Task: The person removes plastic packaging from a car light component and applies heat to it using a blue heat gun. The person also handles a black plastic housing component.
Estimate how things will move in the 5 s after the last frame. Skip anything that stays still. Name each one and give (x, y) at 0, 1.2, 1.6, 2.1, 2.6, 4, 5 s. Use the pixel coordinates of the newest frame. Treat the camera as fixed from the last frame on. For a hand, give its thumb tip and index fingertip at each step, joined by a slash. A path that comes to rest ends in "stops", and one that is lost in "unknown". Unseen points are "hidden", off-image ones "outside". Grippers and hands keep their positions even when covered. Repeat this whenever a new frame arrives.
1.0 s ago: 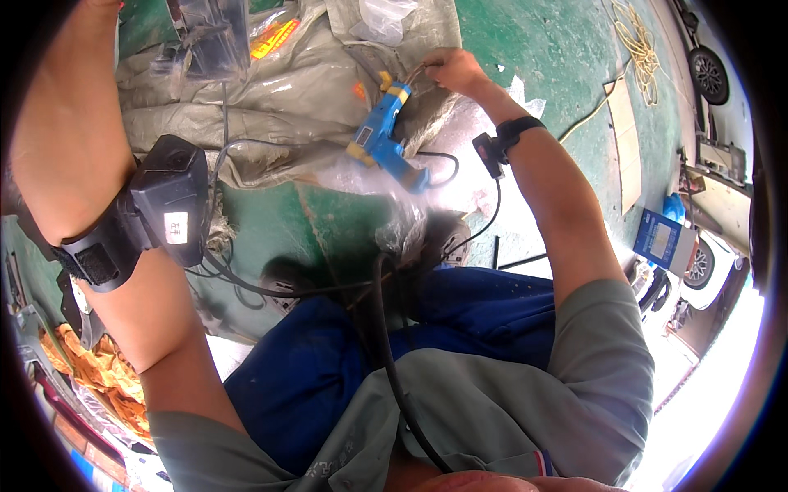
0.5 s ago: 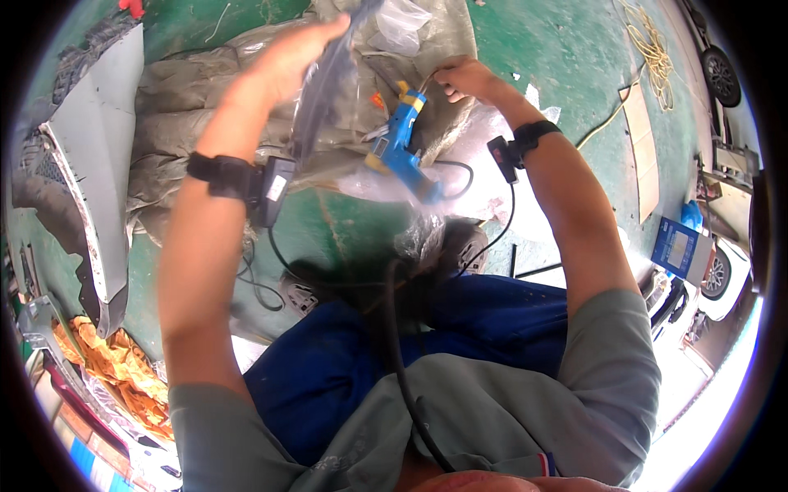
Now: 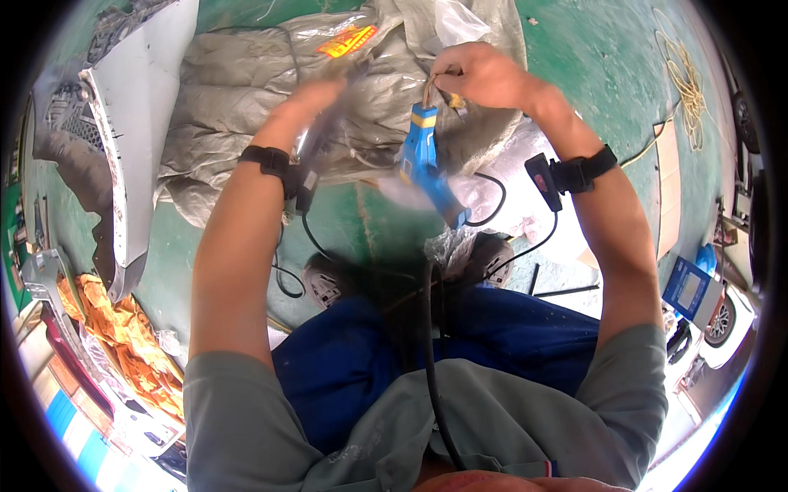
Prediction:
blue heat gun: (421, 154) (412, 155) (413, 155) (414, 154) (412, 154) outside hidden
black plastic housing component: (325, 117) (336, 87) (336, 87) (336, 87) (336, 87) (338, 98) hidden
left hand: (346, 78)/(342, 93) (426, 101)/(427, 107) (427, 99)/(430, 106) (428, 97)/(430, 105) (419, 93)/(421, 102) (349, 94)/(338, 85) outside
right hand: (440, 79)/(439, 72) (434, 74)/(427, 68) (435, 74)/(429, 68) (436, 75)/(427, 71) (437, 80)/(411, 60) (470, 52)/outside unknown

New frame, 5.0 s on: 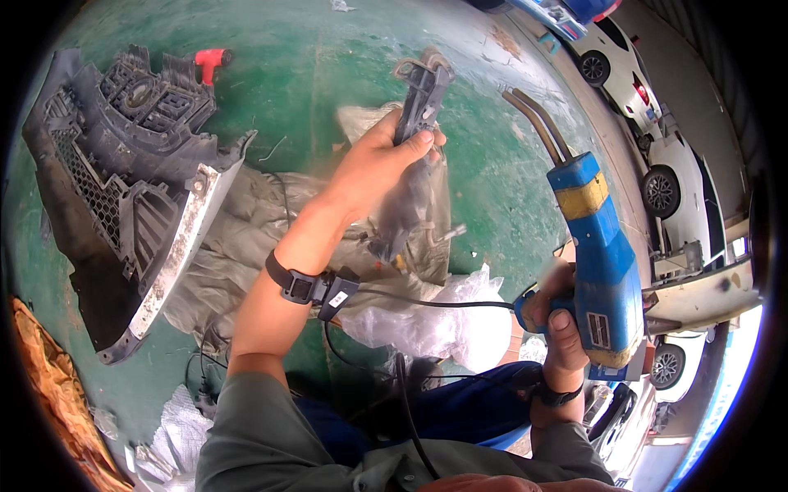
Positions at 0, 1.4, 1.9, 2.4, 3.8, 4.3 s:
blue heat gun: (600, 258) (526, 287) (521, 282) hidden hidden hidden
black plastic housing component: (414, 154) (455, 128) (451, 129) (447, 129) (453, 135) (452, 136)
left hand: (430, 136)/(432, 125) (436, 153)/(436, 107) (428, 152)/(433, 106) (429, 153)/(435, 106) stops
right hand: (551, 318)/(554, 273) (521, 300)/(537, 273) (521, 292)/(536, 267) unknown

